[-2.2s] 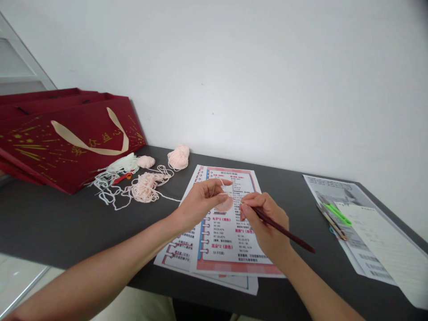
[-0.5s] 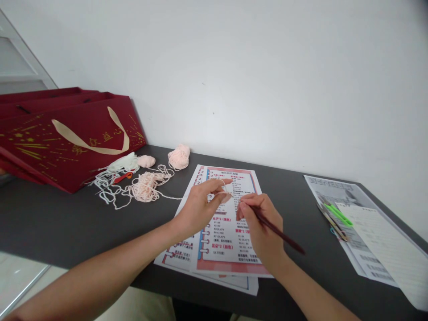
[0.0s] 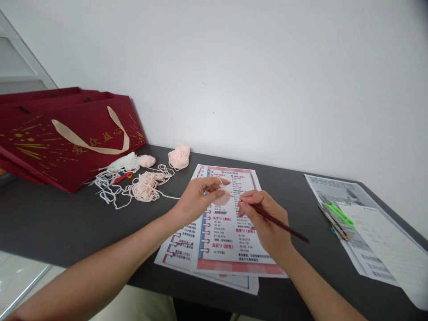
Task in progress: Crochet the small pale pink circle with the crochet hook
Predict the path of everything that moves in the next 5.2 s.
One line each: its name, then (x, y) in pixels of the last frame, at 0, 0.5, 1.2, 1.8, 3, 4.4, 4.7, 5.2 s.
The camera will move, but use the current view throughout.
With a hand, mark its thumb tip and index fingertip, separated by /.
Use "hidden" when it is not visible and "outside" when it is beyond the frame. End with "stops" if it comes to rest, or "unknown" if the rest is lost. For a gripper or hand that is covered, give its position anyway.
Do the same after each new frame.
crochet hook with dark red handle: (272, 218) (245, 238) (273, 219) (279, 211) (277, 212) (272, 227) (261, 233) (246, 237)
small pale pink crocheted circle: (223, 197) (226, 206) (224, 204) (223, 208) (213, 211) (224, 205) (225, 204) (225, 211)
left hand: (226, 191)/(231, 185) (236, 197)/(236, 186) (230, 197)/(234, 186) (230, 202)/(236, 177) (222, 206)/(236, 195) (232, 198)/(231, 182) (230, 197)/(229, 181) (235, 201)/(234, 189)
right hand: (242, 206)/(244, 207) (234, 213)/(229, 214) (244, 206)/(245, 207) (249, 206)/(251, 207) (249, 212)/(254, 211) (243, 208)/(244, 211) (238, 213)/(236, 214) (233, 215)/(224, 217)

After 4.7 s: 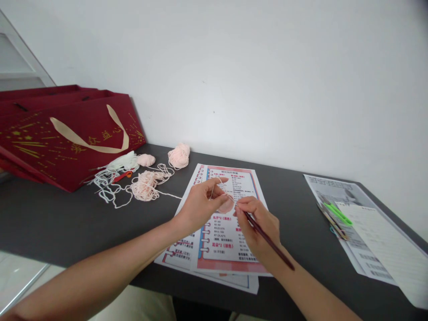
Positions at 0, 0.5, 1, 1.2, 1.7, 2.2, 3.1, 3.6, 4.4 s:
crochet hook with dark red handle: (262, 233) (247, 237) (269, 221) (268, 206) (272, 220) (266, 200) (274, 207) (279, 208) (268, 199)
small pale pink crocheted circle: (225, 203) (226, 210) (224, 197) (222, 196) (223, 197) (224, 200) (223, 201) (216, 205) (226, 203)
left hand: (231, 196)/(229, 180) (236, 201)/(235, 188) (226, 192)/(229, 176) (225, 192)/(228, 178) (224, 191)/(230, 181) (229, 193)/(231, 186) (228, 194)/(233, 180) (225, 199)/(235, 190) (233, 197)/(236, 186)
right hand: (238, 212)/(237, 213) (234, 214)/(225, 217) (242, 201)/(243, 206) (246, 196)/(247, 203) (243, 203)/(244, 206) (247, 194)/(250, 199) (248, 199)/(251, 199) (251, 206)/(254, 206) (249, 192)/(253, 197)

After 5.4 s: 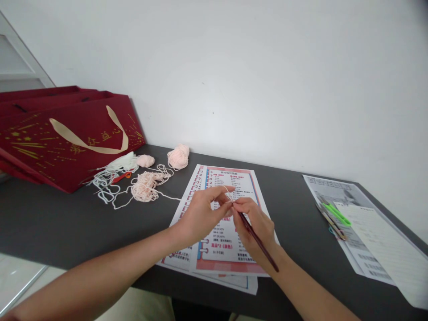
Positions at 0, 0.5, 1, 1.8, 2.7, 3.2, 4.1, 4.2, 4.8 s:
crochet hook with dark red handle: (253, 234) (241, 236) (271, 213) (260, 232) (277, 210) (265, 203) (273, 214) (271, 220) (270, 223)
small pale pink crocheted circle: (227, 208) (224, 206) (221, 196) (227, 209) (214, 207) (227, 206) (224, 202) stops
left hand: (233, 200)/(236, 196) (233, 197)/(233, 186) (224, 192)/(227, 198) (235, 200)/(238, 189) (222, 202)/(233, 194) (234, 200)/(237, 187) (229, 196)/(231, 187) stops
right hand: (237, 213)/(233, 213) (232, 214)/(226, 216) (244, 198)/(245, 202) (238, 210)/(236, 210) (249, 208)/(252, 208) (246, 196)/(248, 198) (245, 202)/(246, 205) (244, 205)/(244, 207) (242, 206)/(243, 208)

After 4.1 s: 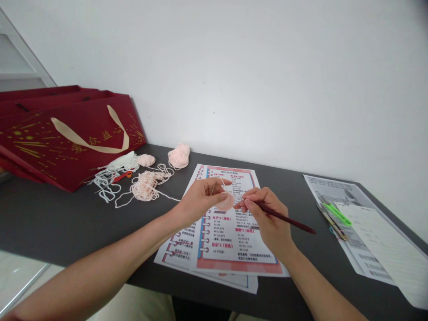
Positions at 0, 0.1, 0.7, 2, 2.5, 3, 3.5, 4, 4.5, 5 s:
crochet hook with dark red handle: (274, 213) (272, 219) (270, 222) (245, 236) (269, 209) (273, 217) (256, 230) (272, 210) (277, 208) (266, 198)
small pale pink crocheted circle: (225, 202) (224, 201) (224, 202) (225, 205) (223, 196) (224, 197) (228, 209) (223, 200) (216, 203) (225, 205)
left hand: (230, 195)/(232, 186) (230, 195)/(232, 186) (230, 194)/(232, 185) (232, 195)/(234, 181) (225, 190)/(226, 200) (226, 191)/(227, 197) (236, 199)/(236, 183) (229, 195)/(234, 184) (224, 198)/(233, 190) (232, 198)/(236, 190)
right hand: (245, 201)/(247, 204) (244, 205)/(245, 206) (243, 205)/(244, 208) (233, 214)/(226, 215) (245, 197)/(246, 202) (245, 204)/(246, 207) (236, 208)/(234, 210) (246, 199)/(248, 201) (248, 204)/(252, 205) (249, 196)/(252, 197)

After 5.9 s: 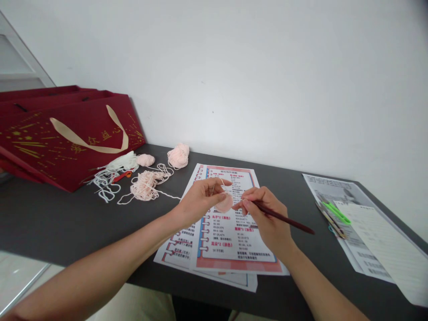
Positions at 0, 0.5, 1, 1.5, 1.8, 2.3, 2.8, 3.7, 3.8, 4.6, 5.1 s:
crochet hook with dark red handle: (273, 213) (262, 231) (247, 234) (270, 212) (269, 224) (256, 229) (270, 210) (276, 208) (275, 210) (265, 199) (275, 212)
small pale pink crocheted circle: (223, 202) (225, 202) (226, 207) (223, 197) (222, 196) (227, 209) (223, 202) (213, 207) (214, 206) (227, 204) (225, 202)
left hand: (231, 196)/(233, 187) (229, 196)/(232, 200) (235, 200)/(235, 187) (224, 192)/(226, 201) (223, 190)/(228, 193) (236, 200)/(236, 183) (230, 195)/(234, 182) (221, 202)/(233, 195) (221, 201)/(233, 195) (233, 199)/(237, 187) (231, 196)/(233, 186)
right hand: (245, 200)/(247, 204) (239, 209)/(237, 211) (234, 213)/(224, 215) (243, 199)/(244, 204) (241, 205)/(242, 206) (235, 208)/(234, 208) (244, 199)/(246, 200) (248, 206)/(251, 206) (246, 207)/(249, 207) (247, 193)/(248, 196) (246, 199)/(249, 204)

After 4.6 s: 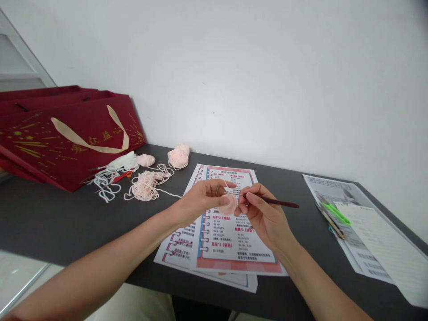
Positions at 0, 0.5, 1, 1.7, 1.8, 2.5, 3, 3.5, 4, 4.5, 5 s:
crochet hook with dark red handle: (265, 200) (275, 212) (264, 231) (250, 231) (250, 235) (269, 205) (270, 217) (266, 228) (268, 213) (262, 201) (248, 237)
small pale pink crocheted circle: (227, 204) (225, 202) (224, 202) (226, 210) (226, 210) (224, 197) (223, 196) (222, 197) (222, 198) (226, 205) (226, 208)
left hand: (233, 199)/(237, 187) (231, 196)/(233, 186) (228, 194)/(231, 187) (234, 202)/(235, 190) (234, 203)/(235, 190) (226, 190)/(225, 201) (225, 192)/(226, 202) (222, 190)/(224, 198) (224, 190)/(229, 180) (231, 196)/(234, 187) (234, 199)/(236, 187)
right hand: (247, 193)/(248, 197) (246, 199)/(249, 204) (239, 209)/(239, 211) (234, 213)/(227, 215) (234, 213)/(227, 216) (247, 194)/(248, 202) (244, 201)/(246, 205) (241, 207)/(240, 210) (242, 203)/(243, 205) (244, 195)/(248, 200) (233, 212)/(230, 213)

